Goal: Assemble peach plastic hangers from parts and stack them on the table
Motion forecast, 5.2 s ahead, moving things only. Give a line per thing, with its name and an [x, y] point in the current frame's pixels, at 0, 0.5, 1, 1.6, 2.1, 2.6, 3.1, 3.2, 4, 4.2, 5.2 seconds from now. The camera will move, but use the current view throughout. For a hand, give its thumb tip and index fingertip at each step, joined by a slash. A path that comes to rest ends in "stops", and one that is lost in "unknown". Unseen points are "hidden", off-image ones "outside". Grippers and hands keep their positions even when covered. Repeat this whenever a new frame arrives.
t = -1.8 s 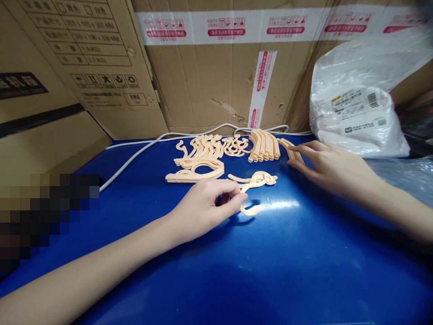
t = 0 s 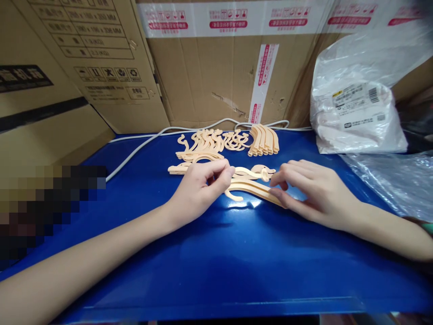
peach plastic hanger hook: [231, 175] [244, 189] [297, 154] [290, 157] [284, 158] [280, 158] [279, 158] [280, 158] [278, 161] [278, 161] [280, 158]
curved peach hanger arm: [256, 191] [259, 194] [259, 192] [267, 195] [232, 189] [218, 193] [217, 195] [217, 195] [227, 199] [227, 199] [233, 197]
left hand: [236, 169]/[218, 189] [247, 189]/[230, 206] [238, 189]/[229, 188] [243, 187]/[233, 187] [238, 154]/[237, 170] [248, 195]/[239, 199] [244, 200]/[228, 207] [241, 199]/[228, 207] [243, 201]/[242, 196] [241, 201]/[245, 195] [248, 201]/[253, 186]
right hand: [273, 192]/[274, 190] [276, 194]/[266, 187] [278, 174]/[277, 179] [275, 176]/[272, 182] [272, 174]/[272, 184] [271, 172]/[276, 185] [269, 172]/[279, 186] [270, 171]/[279, 187] [271, 172]/[260, 159] [272, 172]/[263, 155] [274, 174]/[271, 167]

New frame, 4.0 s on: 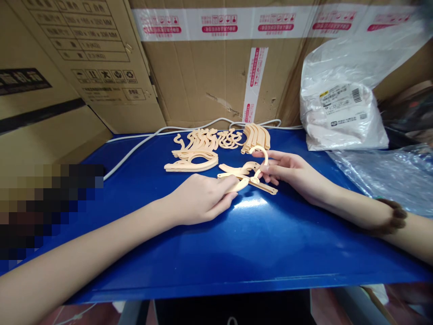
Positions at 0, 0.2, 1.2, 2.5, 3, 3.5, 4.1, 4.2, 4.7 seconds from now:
left hand: [233, 194]/[233, 190] [231, 194]/[236, 189] [237, 194]/[243, 181] [239, 197]/[248, 183] [239, 197]/[249, 181] [236, 189]/[244, 174] [237, 192]/[245, 179] [237, 193]/[244, 178] [237, 192]/[248, 179]
right hand: [259, 168]/[250, 156] [260, 167]/[253, 152] [260, 169]/[259, 163] [261, 172]/[264, 162] [261, 171]/[253, 147] [262, 166]/[259, 148] [261, 169]/[256, 152] stops

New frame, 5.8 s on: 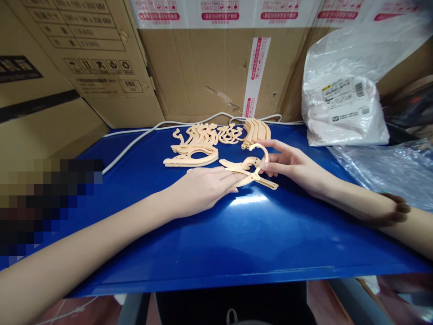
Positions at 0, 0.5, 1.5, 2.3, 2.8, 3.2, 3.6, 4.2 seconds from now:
peach plastic hanger hook: [266, 154] [269, 152] [268, 155] [234, 145] [227, 148] [230, 151] [236, 156] [240, 158]
curved peach hanger arm: [226, 187] [226, 187] [228, 190] [205, 191] [203, 192] [203, 193] [206, 195] [205, 200]
curved peach hanger arm: [253, 177] [253, 177] [253, 177] [249, 174] [257, 179] [259, 181] [261, 186] [265, 184]
left hand: [237, 191]/[248, 178] [237, 190]/[249, 177] [239, 192]/[243, 183] [236, 168]/[230, 173] [232, 170]/[230, 175] [232, 170]/[235, 171] [235, 172]/[242, 172] [238, 177]/[247, 179]
right hand: [259, 166]/[254, 145] [261, 165]/[254, 142] [262, 166]/[251, 143] [262, 178]/[247, 171] [256, 178]/[252, 181] [262, 176]/[253, 179] [254, 191]/[250, 189] [256, 188]/[259, 190]

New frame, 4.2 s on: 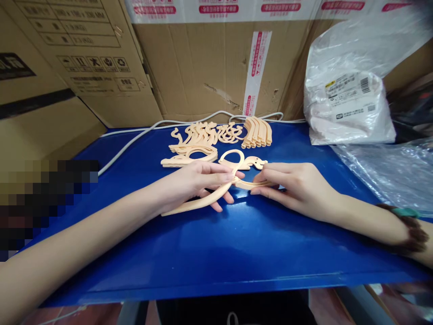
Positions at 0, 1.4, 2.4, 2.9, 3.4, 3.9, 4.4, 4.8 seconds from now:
curved peach hanger arm: [202, 202] [204, 202] [210, 203] [202, 188] [199, 183] [201, 185] stops
curved peach hanger arm: [266, 186] [265, 191] [264, 190] [264, 185] [260, 172] [257, 164] stops
left hand: [237, 178]/[247, 179] [237, 180]/[243, 186] [235, 180]/[236, 196] [237, 188]/[224, 195] [234, 186]/[221, 190] [236, 190]/[219, 194] [238, 194]/[222, 195] [239, 195]/[222, 197]
right hand: [256, 190]/[259, 191] [251, 192]/[254, 197] [249, 191]/[253, 197] [254, 188]/[255, 191] [262, 182]/[255, 184] [257, 190]/[241, 178] [256, 190]/[237, 175] [256, 190]/[239, 176]

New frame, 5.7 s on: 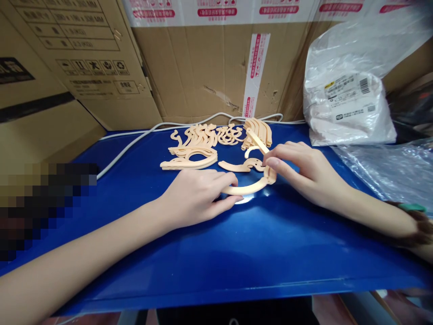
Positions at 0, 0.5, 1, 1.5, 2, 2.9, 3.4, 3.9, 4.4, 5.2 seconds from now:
peach plastic hanger hook: [253, 149] [254, 154] [255, 159] [260, 161] [259, 163] [258, 163] [264, 157] [267, 157] stops
curved peach hanger arm: [242, 190] [253, 181] [260, 180] [264, 177] [267, 180] [265, 182] [268, 182] [272, 182] [271, 177] [273, 181]
curved peach hanger arm: [263, 148] [260, 145] [260, 151] [263, 153] [263, 158] [260, 158] [271, 152] [278, 150] [279, 144] [278, 144]
peach hanger end clip pieces: [244, 166] [244, 166] [244, 166] [243, 169] [225, 180] [225, 182] [226, 181] [229, 185] [225, 180] [227, 178]
left hand: [238, 195]/[231, 190] [234, 181]/[228, 176] [237, 190]/[238, 171] [237, 193]/[234, 180] [233, 188]/[211, 193] [233, 191]/[224, 181] [231, 188]/[226, 180] [234, 190]/[231, 187] [225, 181]/[230, 181] [233, 180]/[228, 181]
right hand: [266, 163]/[265, 173] [273, 162]/[269, 165] [275, 160]/[265, 163] [278, 158]/[268, 162] [278, 159]/[269, 162] [261, 183]/[254, 176] [259, 188]/[257, 185] [260, 185]/[252, 178] [260, 182]/[249, 174] [259, 184]/[244, 172]

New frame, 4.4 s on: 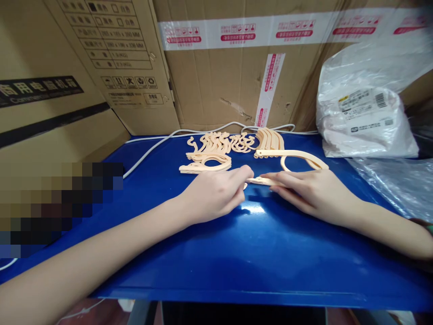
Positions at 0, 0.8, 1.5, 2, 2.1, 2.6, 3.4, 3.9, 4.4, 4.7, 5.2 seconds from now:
peach plastic hanger hook: [283, 162] [283, 162] [281, 163] [278, 165] [277, 166] [272, 171] [275, 167] [273, 168] [274, 169] [273, 170] [267, 170]
curved peach hanger arm: [286, 184] [288, 188] [286, 190] [285, 191] [284, 192] [282, 193] [282, 192] [282, 193] [282, 194] [282, 195] [277, 197]
curved peach hanger arm: [294, 153] [293, 153] [291, 152] [288, 156] [287, 157] [280, 164] [284, 159] [284, 160] [284, 161] [282, 162] [274, 162]
peach hanger end clip pieces: [245, 183] [244, 182] [249, 185] [251, 188] [250, 188] [248, 189] [246, 191] [245, 193] [246, 194] [245, 195] [246, 191]
left hand: [242, 185]/[246, 185] [250, 184]/[242, 186] [250, 190]/[240, 194] [259, 194]/[239, 191] [258, 194]/[239, 191] [254, 193]/[236, 192] [252, 193]/[237, 195] [250, 194]/[235, 198] [250, 194]/[236, 198] [250, 196]/[236, 198] [246, 204]/[241, 206]
right hand: [275, 188]/[263, 180] [274, 190]/[258, 178] [271, 194]/[260, 184] [271, 197]/[260, 187] [270, 197]/[259, 188] [267, 196]/[259, 198] [268, 198]/[257, 190] [267, 200]/[258, 192] [267, 200]/[257, 194] [267, 201]/[257, 195] [269, 204]/[259, 198]

